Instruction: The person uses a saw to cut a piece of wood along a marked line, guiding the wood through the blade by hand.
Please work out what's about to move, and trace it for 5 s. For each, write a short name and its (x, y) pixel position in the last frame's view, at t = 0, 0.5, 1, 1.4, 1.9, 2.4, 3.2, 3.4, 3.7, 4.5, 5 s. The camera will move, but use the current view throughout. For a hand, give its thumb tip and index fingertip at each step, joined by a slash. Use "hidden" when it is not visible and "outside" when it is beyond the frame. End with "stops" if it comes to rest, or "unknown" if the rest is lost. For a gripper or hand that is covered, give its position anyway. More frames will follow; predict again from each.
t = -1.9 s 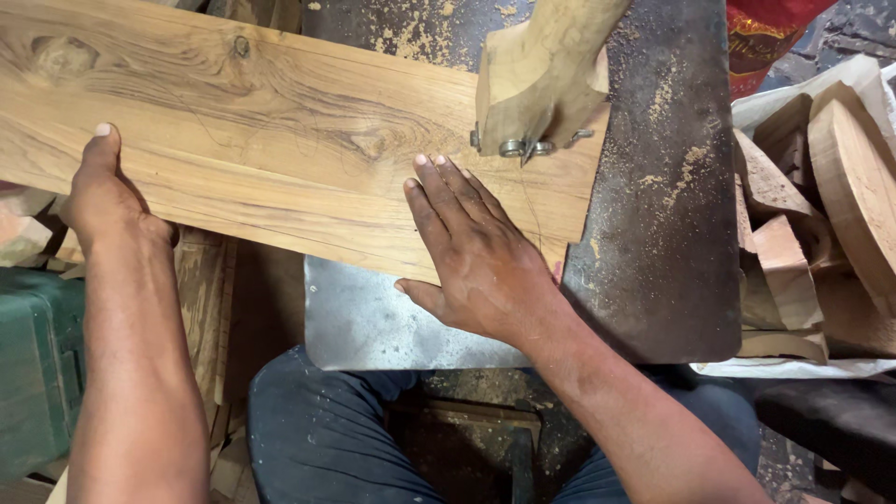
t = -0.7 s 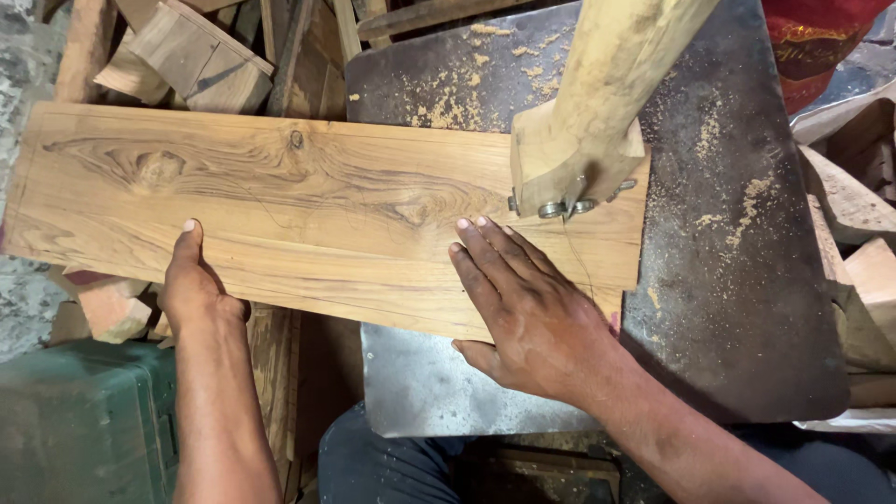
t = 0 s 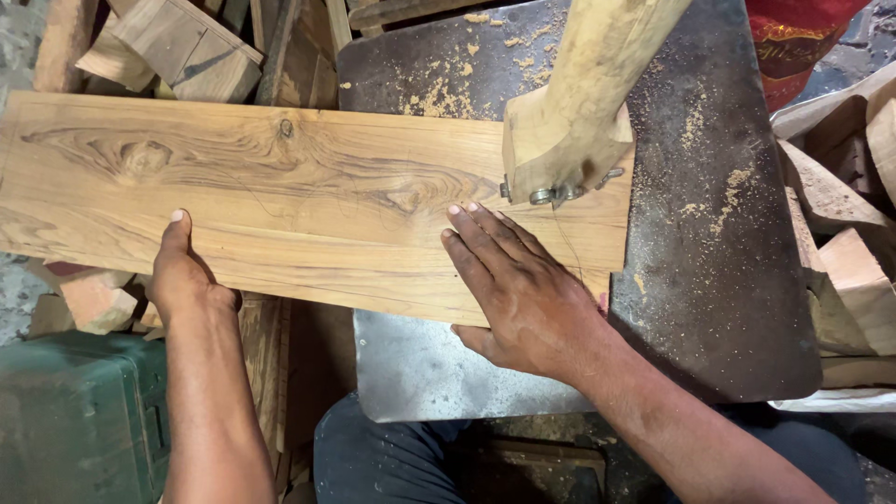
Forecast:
long wooden plank: (314, 204) (313, 197) (309, 186) (310, 174) (311, 165) (316, 152) (332, 136) (334, 135) (341, 135) (365, 149) (373, 149)
left hand: (180, 215)/(185, 207) (182, 210)/(189, 203) (180, 196)/(182, 187) (183, 183)/(189, 173) (184, 171)/(189, 164) (192, 148)/(198, 148) (207, 120)/(217, 127) (207, 117)/(220, 122) (212, 114)/(222, 123) (219, 117)/(236, 119) (214, 128)/(231, 143)
right hand: (458, 330)/(452, 233) (456, 325)/(450, 228) (452, 317)/(446, 222) (451, 310)/(447, 214) (449, 301)/(445, 201) (446, 290)/(445, 195) (438, 277)/(441, 186) (436, 276)/(438, 184) (430, 276)/(439, 184) (428, 279)/(441, 189) (428, 269)/(445, 186)

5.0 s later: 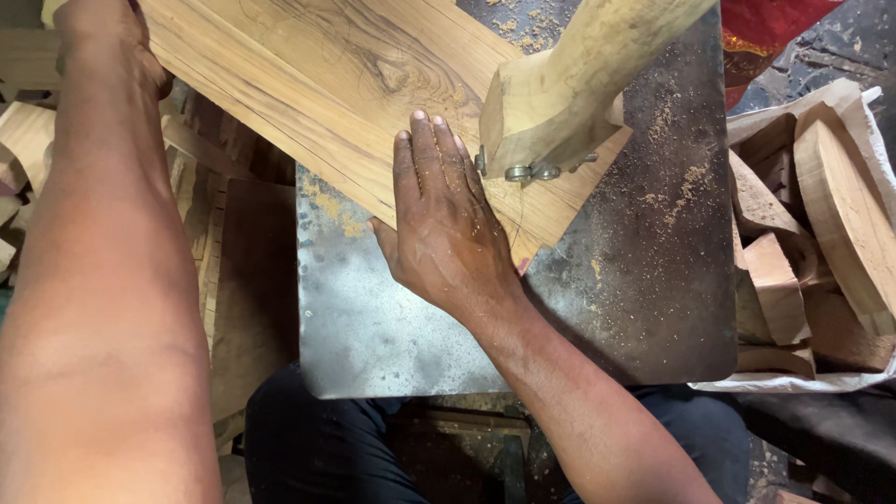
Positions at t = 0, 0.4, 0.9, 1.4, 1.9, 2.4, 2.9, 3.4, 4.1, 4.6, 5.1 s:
long wooden plank: (325, 73) (329, 85) (334, 90) (338, 91) (334, 93) (327, 93) (309, 82) (309, 90) (307, 85) (308, 96) (307, 98)
left hand: outside/(131, 20) outside/(134, 20) (112, 1)/(126, 24) (108, 4)/(122, 28) (111, 8)/(120, 29) (111, 6)/(117, 27) (99, 8)/(110, 25) (96, 19)/(103, 38) (95, 29)/(106, 45) (106, 30)/(115, 47) (110, 43)/(119, 57)
right hand: (377, 223)/(410, 135) (377, 230)/(409, 140) (376, 230)/(409, 140) (380, 226)/(414, 139) (379, 224)/(410, 137) (378, 228)/(402, 144) (372, 226)/(397, 140) (374, 225)/(397, 137) (361, 221)/(390, 133) (361, 212)/(387, 131) (359, 208)/(386, 127)

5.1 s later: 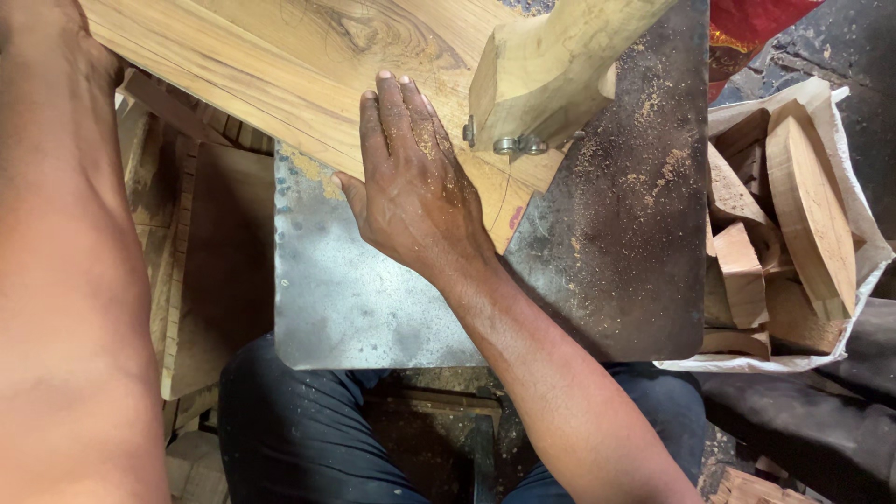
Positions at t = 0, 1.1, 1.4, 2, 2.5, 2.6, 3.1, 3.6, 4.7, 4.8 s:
long wooden plank: (291, 53) (301, 72) (298, 68) (278, 60) (281, 61) (281, 62) (274, 67) (259, 55) (249, 52) (251, 48)
right hand: (343, 179)/(377, 94) (347, 180)/(380, 101) (349, 184)/(379, 101) (347, 190)/(374, 104) (349, 190)/(378, 103) (347, 191)/(377, 103) (344, 200)/(376, 102) stops

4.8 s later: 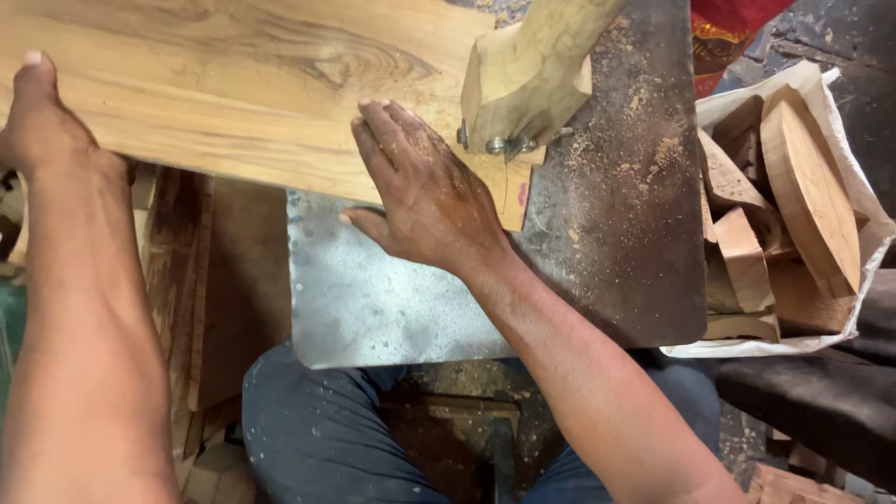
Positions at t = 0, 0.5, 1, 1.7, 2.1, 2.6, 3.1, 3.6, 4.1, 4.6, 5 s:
long wooden plank: (249, 78) (248, 79) (254, 80) (255, 77) (254, 87) (255, 84) (264, 94) (259, 78) (257, 68) (252, 67) (251, 63)
left hand: (31, 63)/(54, 63) (32, 54)/(55, 54) (41, 50)/(72, 31) (30, 59)/(67, 40) (26, 60)/(67, 40) (36, 57)/(67, 40) (39, 62)/(75, 47) (22, 65)/(66, 34) (47, 52)/(66, 51) (44, 57)/(68, 50) (37, 61)/(59, 56)
right hand: (345, 215)/(365, 119) (345, 215)/(364, 118) (342, 218)/(364, 116) (337, 220)/(363, 118) (344, 199)/(358, 121) (345, 194)/(356, 120) (346, 195)/(357, 124) (344, 198)/(359, 114) (337, 216)/(362, 113) stops

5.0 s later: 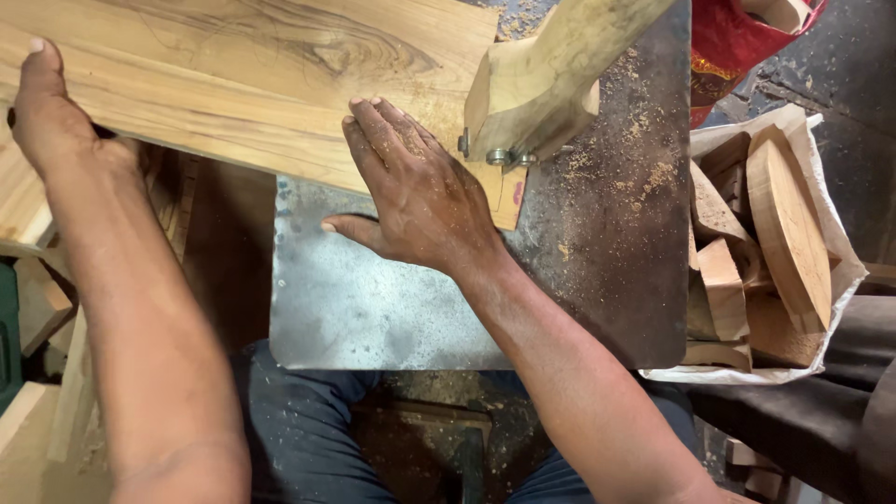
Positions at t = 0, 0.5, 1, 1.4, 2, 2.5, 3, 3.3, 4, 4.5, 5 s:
long wooden plank: (252, 64) (248, 64) (237, 60) (224, 46) (220, 45) (220, 47) (220, 47) (224, 55) (237, 63) (234, 57) (249, 51)
left hand: (29, 47)/(52, 42) (29, 42)/(51, 39) (23, 53)/(45, 44) (35, 59)/(57, 49) (23, 54)/(50, 44) (20, 51)/(46, 42) (16, 53)/(38, 45) (20, 57)/(46, 51) (20, 62)/(45, 57) (12, 65)/(44, 60) (21, 71)/(52, 57)
right hand: (325, 227)/(359, 123) (325, 223)/(357, 117) (338, 192)/(355, 115) (325, 194)/(364, 114) (314, 204)/(362, 109) (315, 208)/(363, 105) (315, 207)/(360, 103) (317, 205)/(361, 102) (317, 205)/(361, 103) (318, 204)/(358, 97) (330, 200)/(369, 95)

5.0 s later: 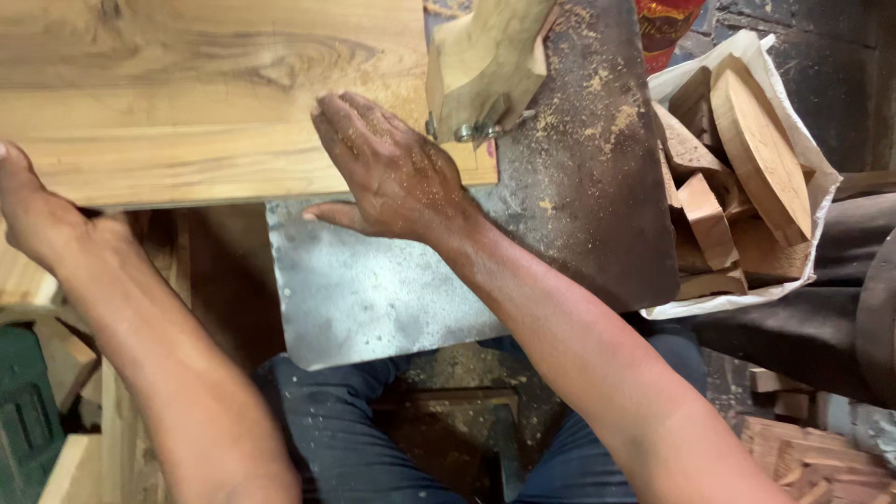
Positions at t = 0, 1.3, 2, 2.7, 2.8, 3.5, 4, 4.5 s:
long wooden plank: (213, 95) (205, 94) (189, 108) (184, 95) (187, 95) (194, 104) (200, 103) (203, 103)
left hand: (5, 150)/(33, 133) (4, 144)/(31, 122) (16, 152)/(37, 129) (16, 163)/(36, 140) (15, 161)/(34, 135) (18, 162)/(40, 141) (17, 165)/(42, 150) (16, 166)/(41, 148)
right hand: (309, 220)/(329, 116) (312, 214)/(331, 110) (314, 177)/(331, 111) (317, 164)/(338, 120) (318, 163)/(339, 119) (316, 162)/(340, 121) stops

